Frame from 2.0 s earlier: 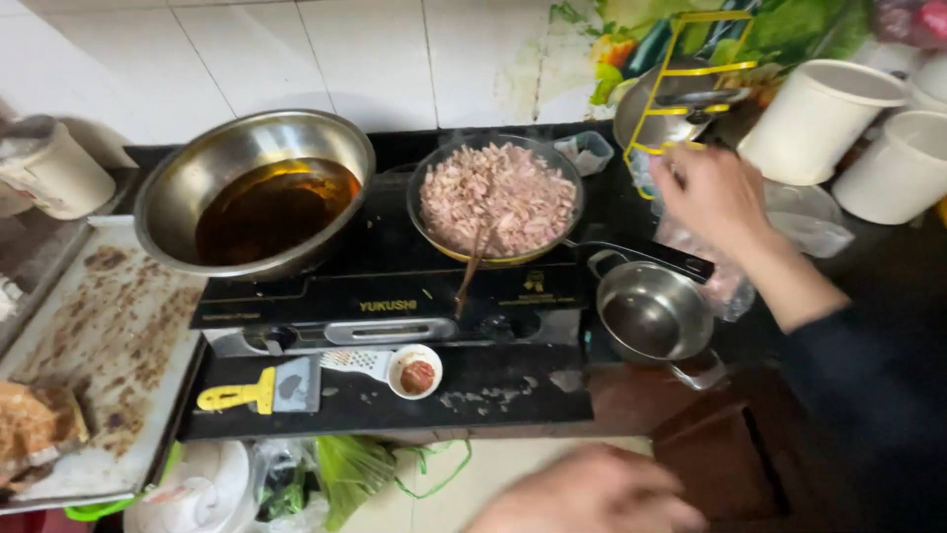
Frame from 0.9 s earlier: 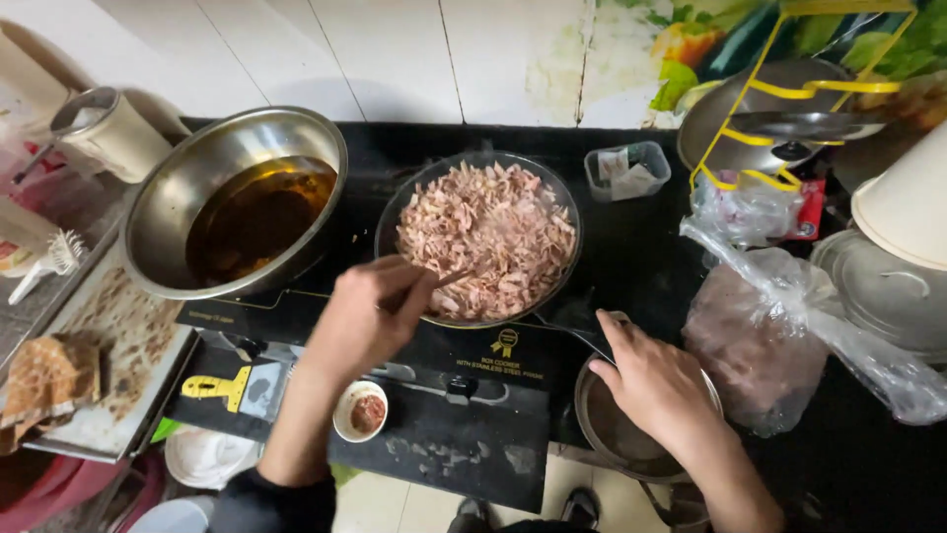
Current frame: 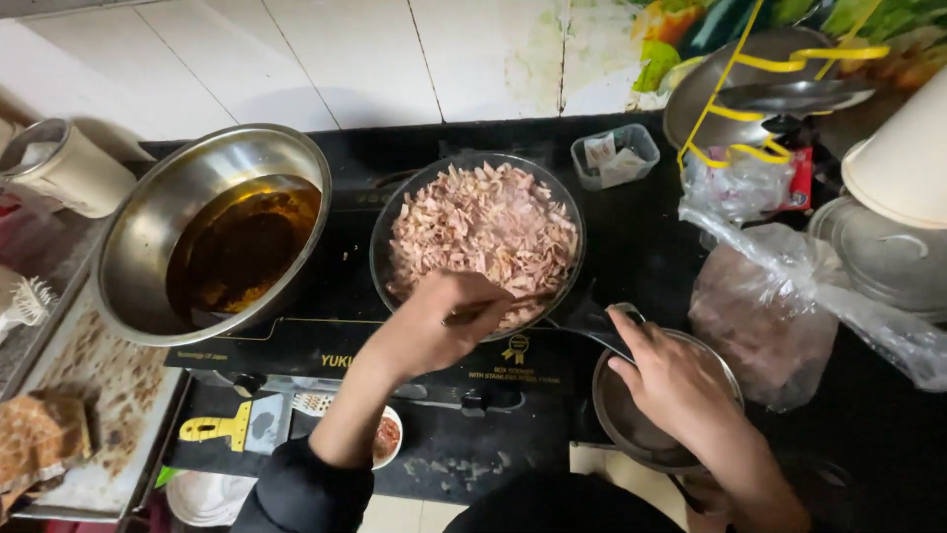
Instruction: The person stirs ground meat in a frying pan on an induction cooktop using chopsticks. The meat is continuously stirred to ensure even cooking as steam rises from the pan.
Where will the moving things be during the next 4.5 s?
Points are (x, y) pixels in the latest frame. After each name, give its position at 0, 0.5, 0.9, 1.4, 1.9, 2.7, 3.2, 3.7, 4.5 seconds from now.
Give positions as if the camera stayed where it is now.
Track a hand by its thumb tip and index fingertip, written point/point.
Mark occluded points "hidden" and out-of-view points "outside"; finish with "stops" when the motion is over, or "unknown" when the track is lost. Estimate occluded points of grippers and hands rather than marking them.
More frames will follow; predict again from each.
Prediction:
pair of brown wooden chopsticks: (494, 306) (451, 255) (473, 237) (485, 257) (457, 255) (482, 258) (444, 241) (413, 246) (428, 220)
left hand: (510, 308)/(486, 337) (477, 256)/(485, 271) (483, 239)/(471, 257) (483, 250)/(482, 281) (464, 247)/(453, 266) (497, 269)/(487, 281) (458, 247)/(456, 252) (427, 239)/(426, 244) (452, 223)/(440, 238)

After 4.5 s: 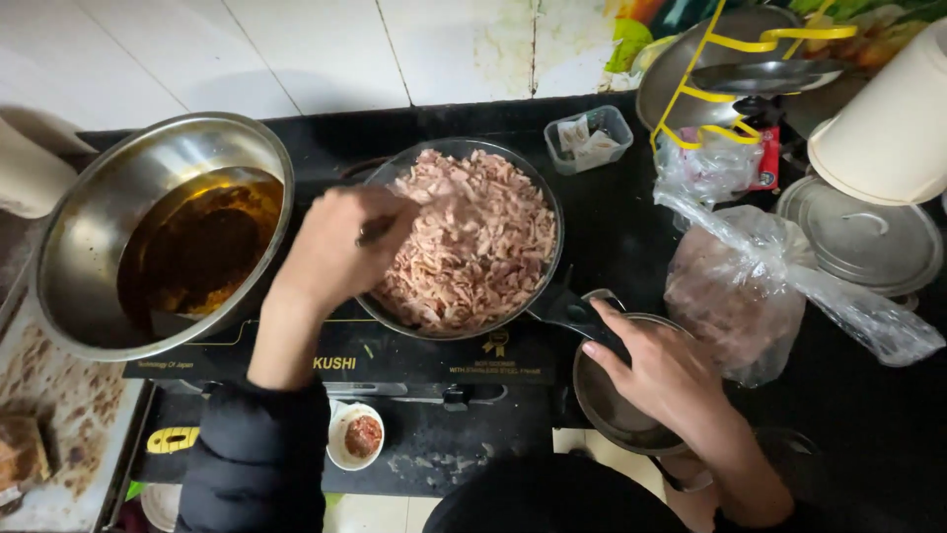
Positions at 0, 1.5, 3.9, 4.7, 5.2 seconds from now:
pair of brown wooden chopsticks: (397, 221) (452, 234) hidden (465, 385) (465, 385)
left hand: (423, 224)/(411, 240) (465, 231)/(448, 267) outside outside outside
right hand: (597, 350)/(596, 310) (589, 351)/(594, 300) outside outside outside

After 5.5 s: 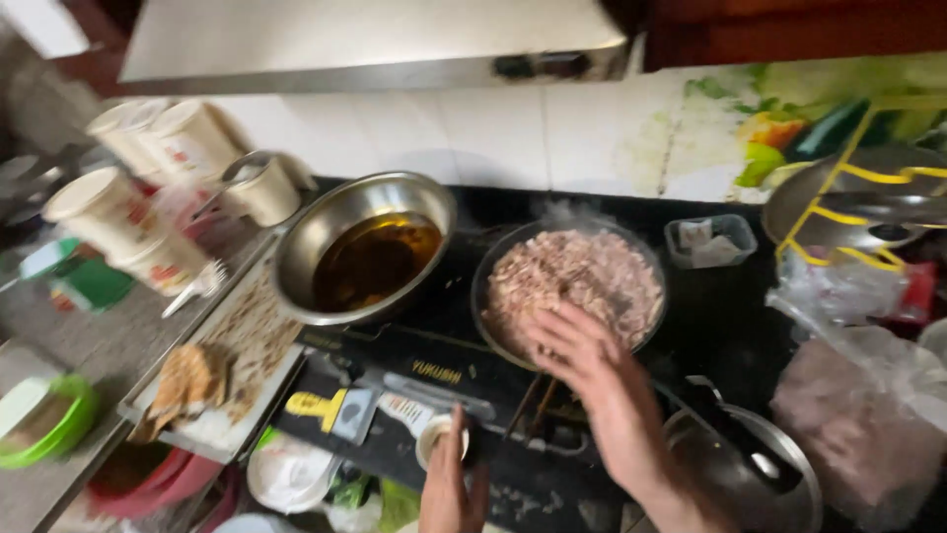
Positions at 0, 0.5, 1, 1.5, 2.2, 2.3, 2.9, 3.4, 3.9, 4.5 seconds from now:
pair of brown wooden chopsticks: (539, 400) (543, 340) (495, 309) (505, 383) (443, 399) (437, 397) (423, 400) (456, 380) (461, 372) (444, 380)
left hand: (484, 461)/(457, 403) (552, 345)/(549, 346) (505, 310)/(516, 310) (511, 392)/(521, 380) (421, 392)/(442, 393) (418, 387)/(438, 388) (398, 393)/(412, 373) (457, 377)/(466, 366) (470, 392)/(479, 381) (456, 384)/(464, 375)
right hand: (605, 345)/(560, 307) (677, 386)/(696, 360) (665, 385)/(690, 371) (658, 400)/(678, 376) stops

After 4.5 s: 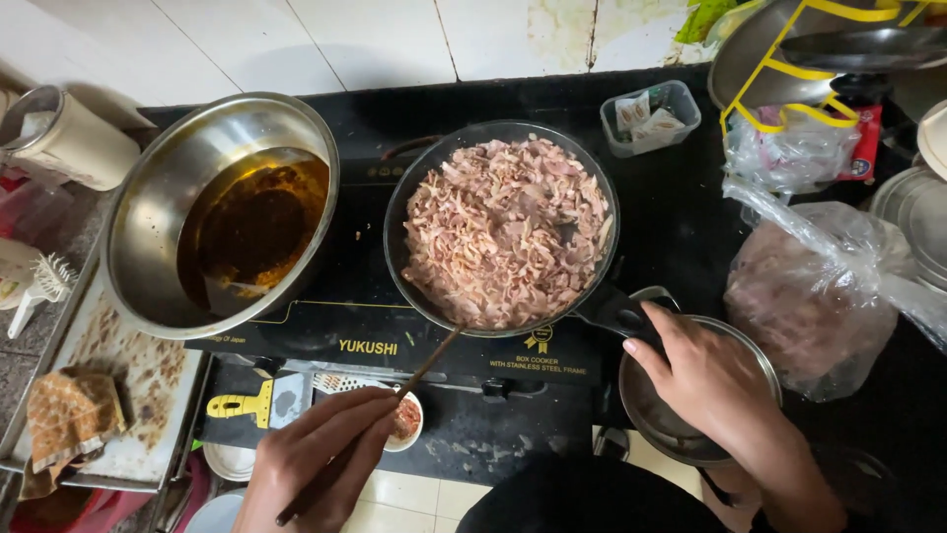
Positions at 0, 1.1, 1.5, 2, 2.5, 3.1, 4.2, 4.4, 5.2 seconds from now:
pair of brown wooden chopsticks: (376, 420) (484, 296) (471, 255) (486, 253) (474, 236) (495, 252) (534, 248) (550, 240) (552, 211)
left hand: (392, 430)/(400, 409) (518, 298)/(510, 317) (493, 254)/(485, 278) (499, 246)/(487, 271) (487, 240)/(495, 251) (508, 257)/(501, 286) (547, 254)/(559, 281) (559, 240)/(566, 265) (565, 215)/(569, 233)

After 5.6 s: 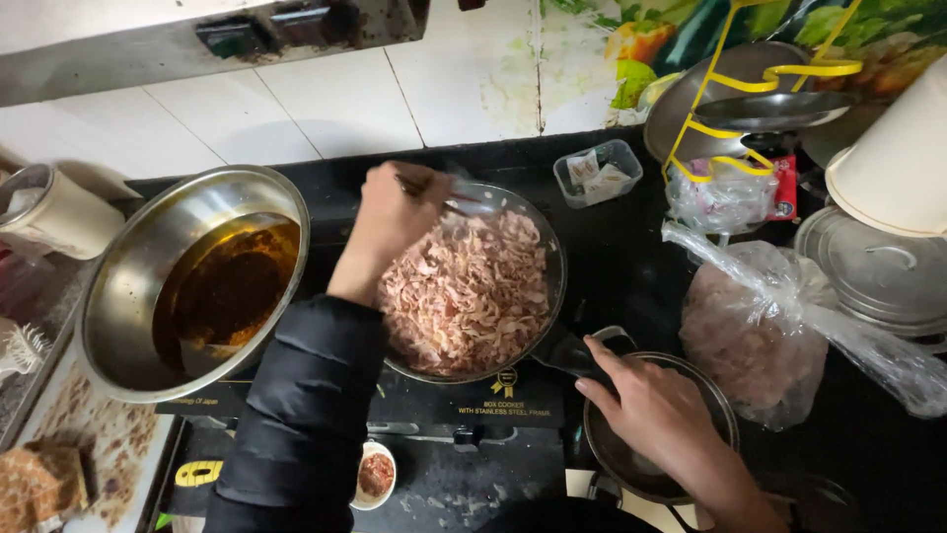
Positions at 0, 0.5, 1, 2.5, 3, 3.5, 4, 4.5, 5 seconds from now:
pair of brown wooden chopsticks: (440, 195) (479, 176) (559, 232) (435, 321) (438, 313) (390, 307) (403, 306) (428, 348) (359, 297)
left hand: (448, 183)/(450, 199) (497, 168)/(495, 200) (567, 243)/(570, 252) (449, 327)/(462, 334) (446, 307)/(446, 326) (399, 308)/(406, 317) (413, 299)/(407, 314) (448, 342)/(448, 352) (378, 289)/(380, 314)
right hand: (583, 387)/(588, 338) (584, 386)/(589, 339) (582, 386)/(588, 340) (584, 387)/(590, 339) (584, 383)/(590, 339) (591, 393)/(602, 340) (599, 393)/(608, 346) (603, 406)/(606, 346) (604, 404)/(603, 348)

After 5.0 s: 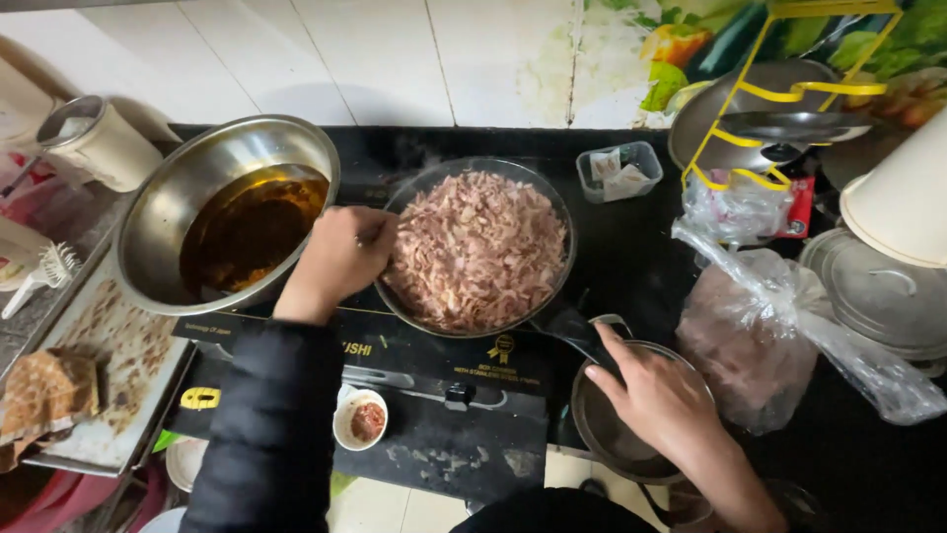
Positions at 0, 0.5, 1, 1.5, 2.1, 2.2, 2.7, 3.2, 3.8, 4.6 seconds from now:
pair of brown wooden chopsticks: (380, 237) (404, 293) (445, 266) (392, 265) (407, 282) (420, 282) (365, 247) (394, 278) (384, 285) (421, 291)
left hand: (398, 232)/(397, 256) (436, 294)/(425, 326) (463, 263)/(446, 289) (417, 265)/(410, 295) (416, 268)/(396, 292) (432, 275)/(404, 299) (387, 235)/(385, 262) (421, 265)/(408, 303) (397, 281)/(396, 301) (446, 297)/(429, 323)

